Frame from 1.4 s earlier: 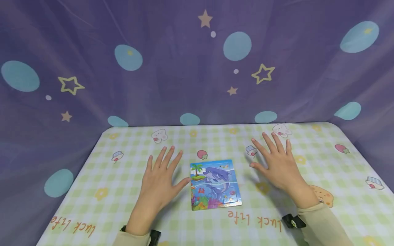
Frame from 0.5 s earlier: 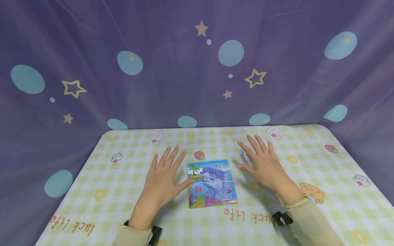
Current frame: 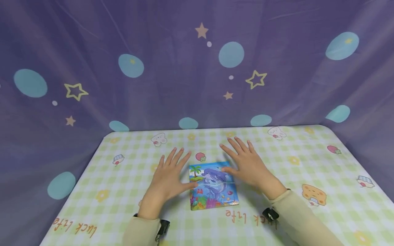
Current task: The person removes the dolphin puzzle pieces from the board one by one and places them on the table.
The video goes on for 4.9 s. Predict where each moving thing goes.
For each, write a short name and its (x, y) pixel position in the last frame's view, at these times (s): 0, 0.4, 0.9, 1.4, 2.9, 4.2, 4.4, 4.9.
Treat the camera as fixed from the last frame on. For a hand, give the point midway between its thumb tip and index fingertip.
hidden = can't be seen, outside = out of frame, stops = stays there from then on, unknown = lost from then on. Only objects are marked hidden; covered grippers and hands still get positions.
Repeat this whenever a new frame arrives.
palm tree puzzle piece: (197, 172) (197, 172) (197, 172) (196, 172) (195, 172) (198, 166) (201, 162) (207, 158)
left hand: (190, 168) (190, 173) stops
right hand: (216, 157) (205, 160) (198, 165) (194, 171) (193, 172) (193, 163) (196, 160) (203, 156)

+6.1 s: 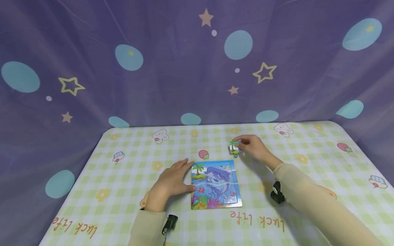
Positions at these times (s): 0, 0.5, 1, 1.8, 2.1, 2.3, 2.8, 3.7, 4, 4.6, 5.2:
right hand: (230, 143) (235, 140) (236, 141) (235, 140) (232, 140) (229, 142) (221, 150) (209, 166) (208, 168) stops

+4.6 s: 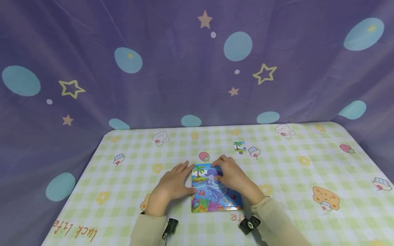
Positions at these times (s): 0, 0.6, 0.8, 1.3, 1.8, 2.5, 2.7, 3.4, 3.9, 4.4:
dolphin head puzzle piece: (213, 172) (213, 171) (213, 170) (214, 171) (216, 168) (226, 159) (231, 154) (244, 147) (253, 146) (257, 146)
right hand: (208, 173) (208, 172) (209, 172) (210, 168) (214, 164) (225, 153) (230, 150) (245, 144) (255, 141) (258, 143)

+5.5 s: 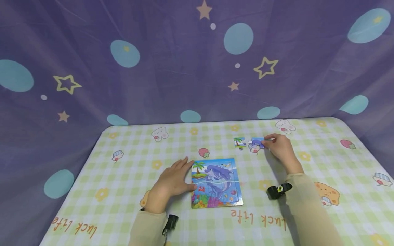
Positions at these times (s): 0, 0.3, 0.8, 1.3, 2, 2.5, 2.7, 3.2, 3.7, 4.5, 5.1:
sky and dolphin back puzzle piece: (228, 167) (228, 167) (228, 167) (228, 167) (228, 167) (227, 167) (227, 167) (226, 167) (227, 167) (227, 166) (234, 161)
right hand: (259, 140) (260, 140) (249, 138) (230, 151) (220, 166) (220, 169) (220, 168) (220, 167) (222, 164) (223, 163) (230, 156)

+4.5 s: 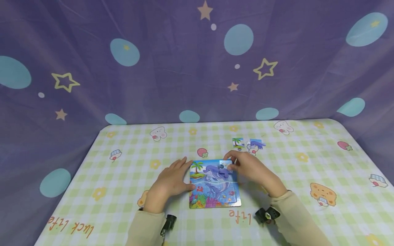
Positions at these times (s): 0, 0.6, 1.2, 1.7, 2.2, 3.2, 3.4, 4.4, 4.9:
sky and dolphin back puzzle piece: (225, 167) (233, 161) (242, 155) (249, 150) (256, 149) (271, 145) (275, 145) stops
right hand: (221, 163) (229, 157) (239, 151) (248, 147) (253, 145) (269, 141) (272, 141) (274, 143) (274, 143)

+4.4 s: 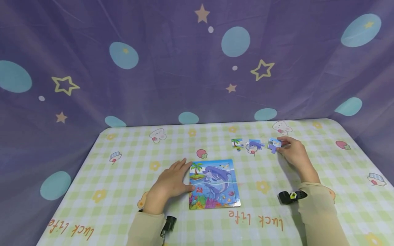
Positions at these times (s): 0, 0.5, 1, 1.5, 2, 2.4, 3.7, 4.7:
right hand: (273, 143) (273, 143) (265, 140) (246, 144) (224, 152) (210, 163) (194, 179) (193, 183)

